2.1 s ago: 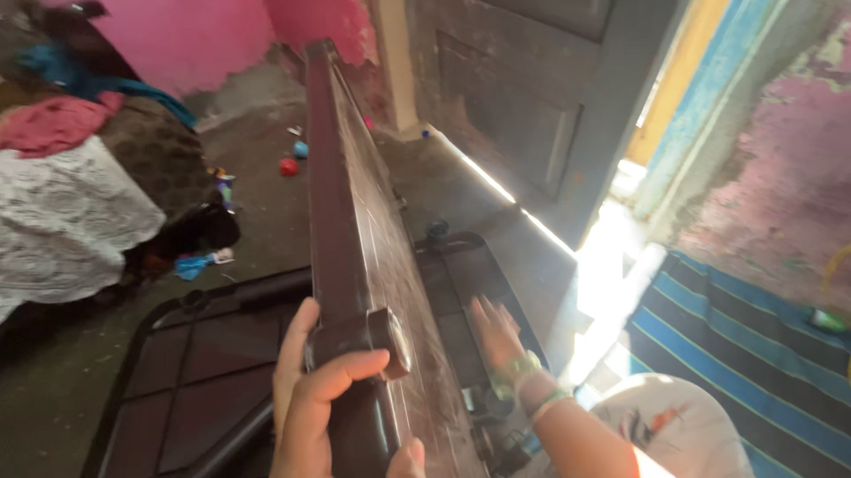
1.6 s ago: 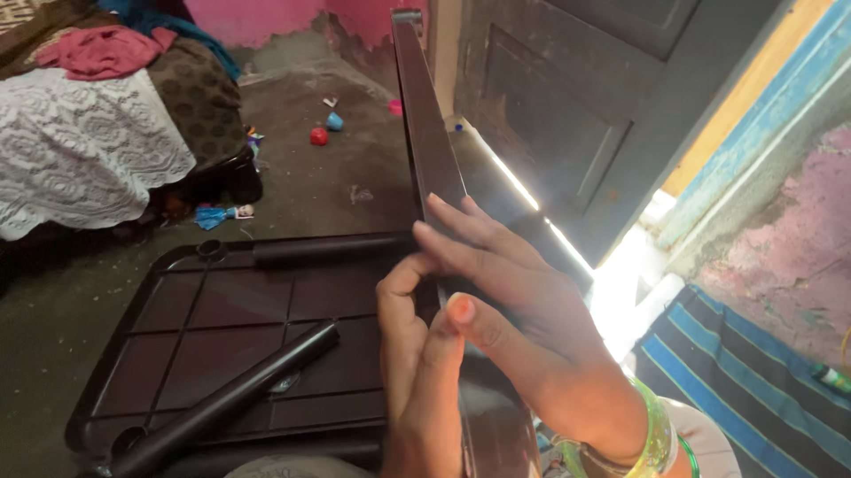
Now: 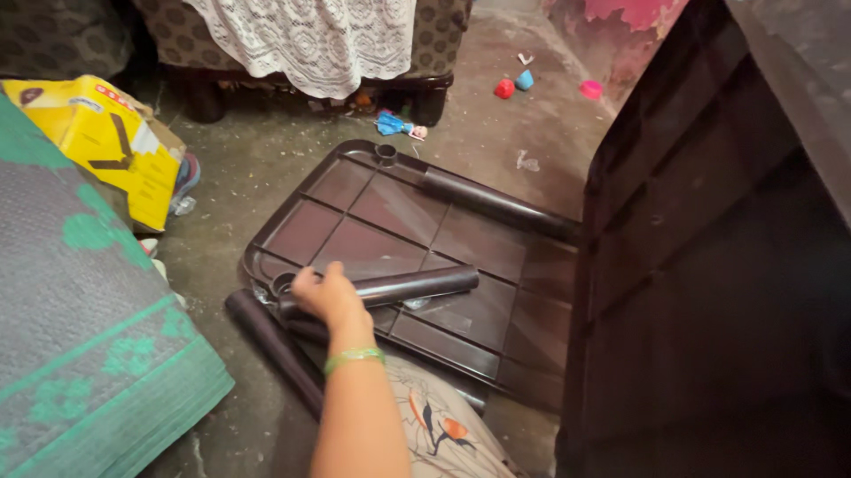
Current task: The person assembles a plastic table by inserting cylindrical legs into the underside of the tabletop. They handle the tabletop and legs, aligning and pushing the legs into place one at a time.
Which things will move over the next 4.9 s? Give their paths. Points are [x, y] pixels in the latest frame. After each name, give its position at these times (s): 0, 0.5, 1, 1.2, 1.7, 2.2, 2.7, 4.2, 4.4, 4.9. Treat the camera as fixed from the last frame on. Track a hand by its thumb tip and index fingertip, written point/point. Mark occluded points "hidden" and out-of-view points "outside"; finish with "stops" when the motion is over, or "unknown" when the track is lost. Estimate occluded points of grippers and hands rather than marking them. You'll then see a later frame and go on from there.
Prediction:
dark brown plastic tabletop: hidden [674, 252] [721, 278] [744, 273] [730, 291] [841, 306] outside outside outside outside
dark brown cylindrical table leg: [383, 289] [368, 294] [464, 270] [500, 278] [501, 282] [500, 278] [605, 269] [591, 274] [599, 271] [575, 252]
left hand: [334, 264]/[304, 267] [288, 282]/[257, 300] [486, 265]/[433, 214] [525, 276]/[485, 222] [523, 273]/[489, 226] [519, 296]/[481, 255] [566, 294]/[609, 228] [560, 324]/[616, 255] [598, 351]/[626, 315] [661, 308]/[731, 265]

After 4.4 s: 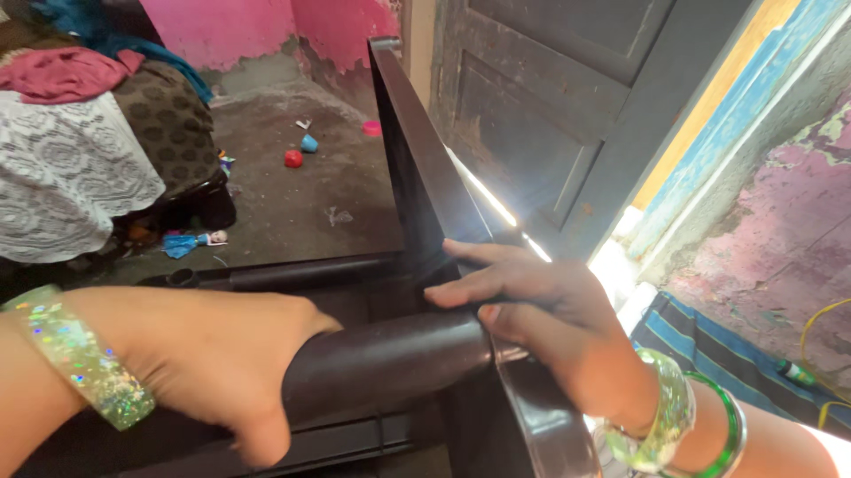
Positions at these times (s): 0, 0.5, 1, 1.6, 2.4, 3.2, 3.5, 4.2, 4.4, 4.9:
dark brown plastic tabletop: [436, 239] [435, 237] [434, 236] [428, 238] [429, 247] [497, 275] [516, 284] [483, 295] [477, 305] [446, 311]
dark brown cylindrical table leg: [226, 392] [170, 400] [187, 413] [159, 418] [184, 423] [161, 416] [185, 476] [235, 448] [227, 440] [293, 440]
left hand: [268, 455]/[335, 376] [331, 370]/[359, 309] [312, 453]/[366, 342] [346, 406]/[370, 325] [315, 477]/[354, 424] [212, 396]/[184, 351] [258, 440]/[249, 407] [282, 422]/[264, 390] [267, 420]/[264, 383] [338, 432]/[330, 394]
right hand: [501, 318]/[452, 299] [496, 315]/[440, 283] [499, 340]/[436, 301] [513, 311]/[457, 291] [506, 319]/[450, 308] [589, 318]/[567, 259] [639, 319]/[605, 247] [642, 369]/[622, 318] [647, 388]/[619, 345] [605, 419]/[570, 374]

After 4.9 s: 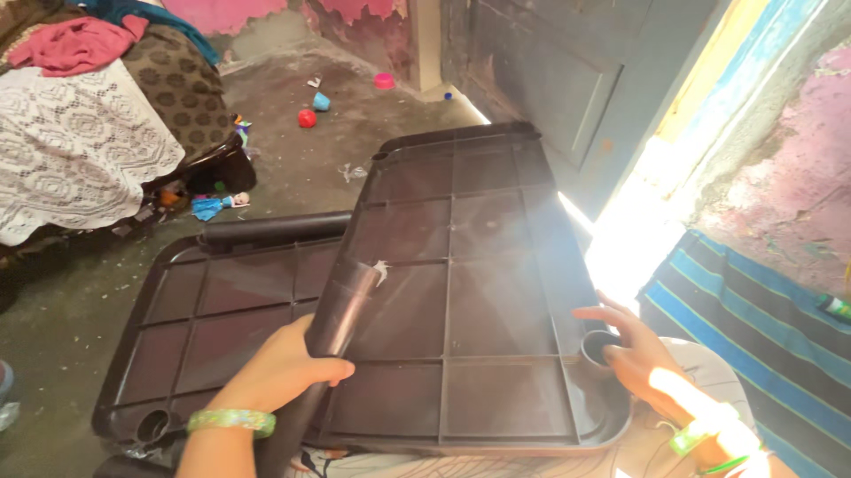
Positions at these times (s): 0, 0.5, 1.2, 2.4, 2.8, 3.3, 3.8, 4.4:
dark brown plastic tabletop: [459, 266] [433, 241] stops
dark brown cylindrical table leg: [308, 378] [313, 333] [306, 324] [412, 398] [419, 396] stops
clear plastic wrap scrap: [380, 272] [380, 272] [326, 226] [476, 300] [446, 292] [425, 277] stops
left hand: [347, 366]/[340, 335] [273, 268]/[275, 273] [276, 281]/[278, 285] [431, 339]/[381, 309] [431, 310]/[421, 298] [415, 304]/[413, 296] [403, 294]/[414, 290] [402, 291]/[408, 282]
right hand: [617, 358]/[581, 317] [456, 308]/[441, 277] [364, 231]/[360, 224] [461, 302]/[453, 303] [445, 301]/[435, 302] [445, 308]/[455, 295] [450, 301]/[439, 297] [445, 302]/[431, 284]

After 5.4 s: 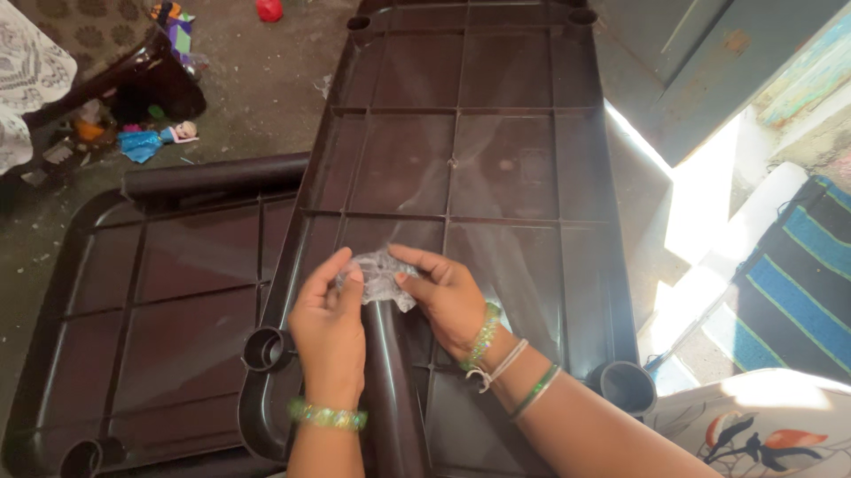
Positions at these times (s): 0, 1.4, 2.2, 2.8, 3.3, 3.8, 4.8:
dark brown plastic tabletop: [449, 216] [449, 216] [449, 216] [449, 216] [449, 216] [473, 206] [462, 203]
dark brown cylindrical table leg: [388, 392] hidden hidden hidden hidden outside outside
clear plastic wrap scrap: [379, 279] hidden hidden hidden hidden outside outside

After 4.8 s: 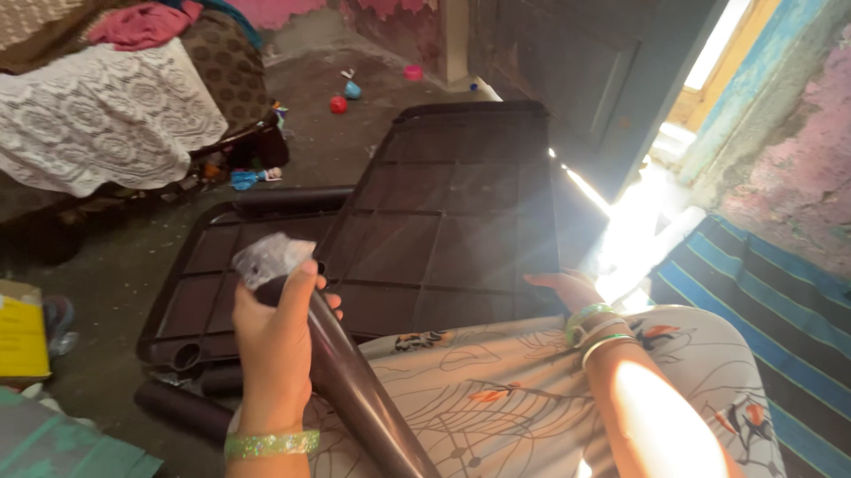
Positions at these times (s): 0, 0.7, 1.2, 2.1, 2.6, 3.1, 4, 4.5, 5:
dark brown plastic tabletop: [443, 212] [434, 213] [486, 190] [445, 138] [447, 164] [434, 132] [429, 117] [438, 131] [425, 121]
dark brown cylindrical table leg: [346, 378] [365, 395] [378, 398] [370, 255] [319, 224] [270, 226] [224, 200] [200, 208] [188, 218]
clear plastic wrap scrap: [273, 259] [293, 304] [316, 319] [393, 142] [444, 138] [459, 155] [458, 155] [449, 146] [451, 160]
left hand: [311, 267]/[296, 260] [317, 302]/[312, 306] [338, 319]/[341, 320] [418, 172]/[390, 149] [448, 178]/[419, 118] [448, 199]/[427, 131] [429, 186]/[428, 135] [394, 203]/[382, 119] [289, 207]/[308, 154]
right hand: [531, 279]/[544, 279] [556, 260]/[561, 233] [584, 175]/[576, 125] [481, 117]/[460, 69] [495, 147]/[466, 104] [487, 100]/[460, 108] [456, 105]/[421, 65] [464, 103]/[415, 70] [474, 90]/[414, 75]

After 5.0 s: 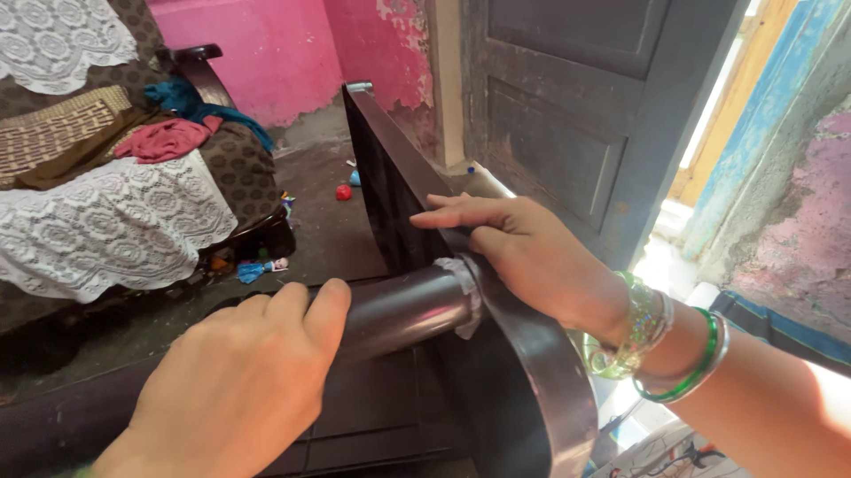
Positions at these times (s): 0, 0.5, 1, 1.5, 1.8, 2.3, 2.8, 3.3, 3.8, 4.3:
dark brown plastic tabletop: [436, 266] [456, 248] [469, 291] [463, 284] [464, 274] [460, 314] [456, 314] [445, 302] [449, 337] [466, 369]
dark brown cylindrical table leg: [199, 385] [248, 347] [181, 389] [185, 385] [217, 360] [207, 380] [189, 391] [200, 393] [191, 410] [190, 399]
clear plastic wrap scrap: [463, 295] [489, 285] [478, 300] [480, 299] [477, 300] [466, 313] [452, 317] [430, 296] [449, 324] [471, 313]
left hand: [302, 355]/[321, 300] [319, 347]/[342, 292] [344, 372]/[360, 292] [318, 332]/[340, 291] [330, 335]/[342, 297] [315, 361]/[334, 303] [407, 300]/[409, 280] [384, 333]/[385, 299] [406, 342]/[404, 285] [430, 309]/[432, 290]
right hand: [483, 236]/[423, 223] [497, 234]/[449, 227] [491, 247]/[439, 237] [490, 239]/[431, 229] [488, 237]/[433, 226] [476, 245]/[420, 234] [449, 256]/[409, 234] [437, 246]/[399, 227] [430, 256]/[436, 263] [505, 361]/[501, 257]

